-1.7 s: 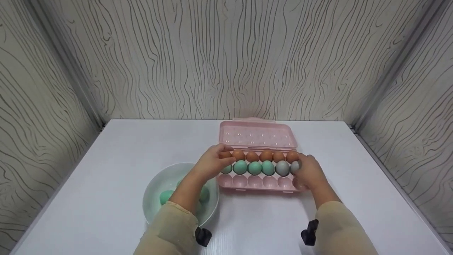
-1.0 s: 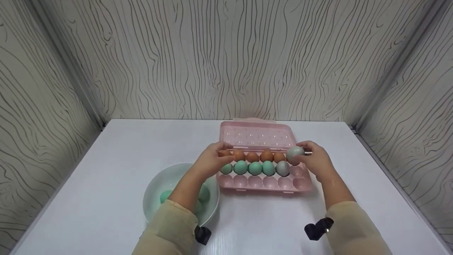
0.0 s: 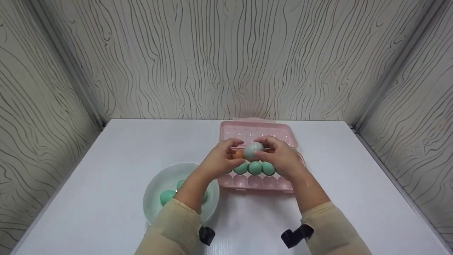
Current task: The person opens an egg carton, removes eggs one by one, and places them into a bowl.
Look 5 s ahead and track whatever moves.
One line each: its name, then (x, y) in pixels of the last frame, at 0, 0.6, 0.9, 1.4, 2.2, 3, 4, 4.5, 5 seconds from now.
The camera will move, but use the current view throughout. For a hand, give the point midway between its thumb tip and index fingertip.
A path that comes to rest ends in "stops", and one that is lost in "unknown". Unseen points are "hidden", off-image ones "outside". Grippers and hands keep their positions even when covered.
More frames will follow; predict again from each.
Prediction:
pale gray egg: (253, 151) (242, 153) (238, 155) (223, 160) (206, 185) (202, 198) (203, 202) stops
left hand: (250, 158) (252, 160) (249, 163) (234, 167) (215, 192) (216, 201) (211, 192) (215, 170) (225, 156)
right hand: (259, 153) (248, 159) (246, 160) (253, 157) (259, 156) (260, 155) (262, 155) (267, 153) (282, 151)

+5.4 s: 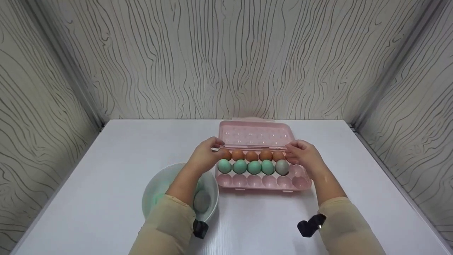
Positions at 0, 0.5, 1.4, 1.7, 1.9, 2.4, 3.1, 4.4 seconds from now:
pale gray egg: (282, 167) (282, 167) (280, 166) (280, 166) (281, 165) (282, 157) (266, 155) (242, 159)
left hand: (232, 154) (243, 162) (254, 172) (255, 172) (255, 172) (251, 169) stops
right hand: (291, 151) (290, 158) (281, 165) (282, 167) (283, 167) (285, 161) (269, 159) (258, 157)

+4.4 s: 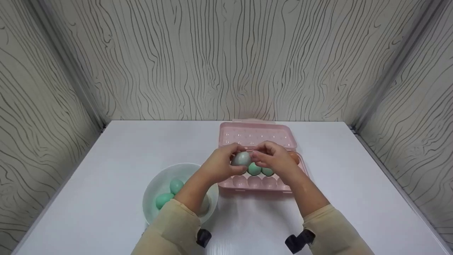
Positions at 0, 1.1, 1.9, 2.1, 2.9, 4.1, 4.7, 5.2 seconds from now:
pale gray egg: (242, 159) (208, 179) (195, 210) (195, 213) stops
left hand: (252, 167) (218, 187) (208, 213) (208, 217) (207, 213) (227, 161) stops
right hand: (257, 158) (264, 157) (265, 158) (266, 158) (265, 158) (268, 163) (268, 172) (269, 173)

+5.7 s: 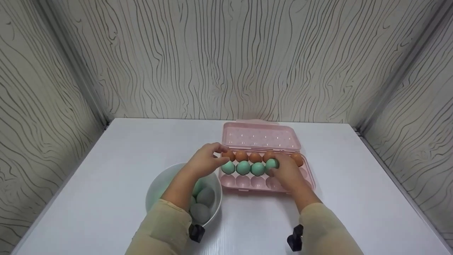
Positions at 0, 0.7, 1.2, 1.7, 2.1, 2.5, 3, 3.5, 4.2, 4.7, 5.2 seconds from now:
mint green egg: (272, 165) (263, 152) (242, 155) (234, 158) (229, 160) (215, 163) (196, 170) (191, 176) (187, 177) stops
left hand: (235, 162) (236, 163) (243, 162) (246, 163) (241, 168) (225, 172) (203, 179) (198, 183) (195, 180) (198, 172) (213, 158)
right hand: (273, 169) (267, 156) (247, 158) (241, 162) (239, 161) (242, 161) (243, 162) (244, 163) (245, 163) (249, 161) (258, 157)

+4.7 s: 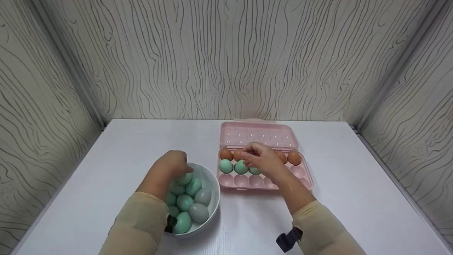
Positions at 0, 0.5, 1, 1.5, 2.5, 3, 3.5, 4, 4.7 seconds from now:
mint green egg: (255, 170) (255, 170) (255, 170) (255, 170) (253, 168) (252, 165) (255, 158) (248, 152) (240, 157)
left hand: (196, 172) (211, 158) (232, 156) (245, 159) (245, 164) (244, 164) (243, 163) (245, 161) (250, 165)
right hand: (246, 160) (256, 156) (264, 157) (262, 164) (255, 174) (257, 170) (259, 162) (253, 156) (246, 161)

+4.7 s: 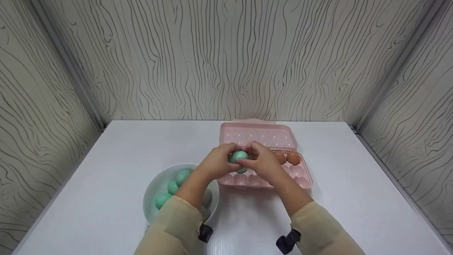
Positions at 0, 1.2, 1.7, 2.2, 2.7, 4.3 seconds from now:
mint green egg: (239, 158) (207, 162) (202, 170) (202, 174) (200, 177) (199, 179)
left hand: (249, 165) (217, 171) (209, 179) (207, 180) (204, 181) (223, 165)

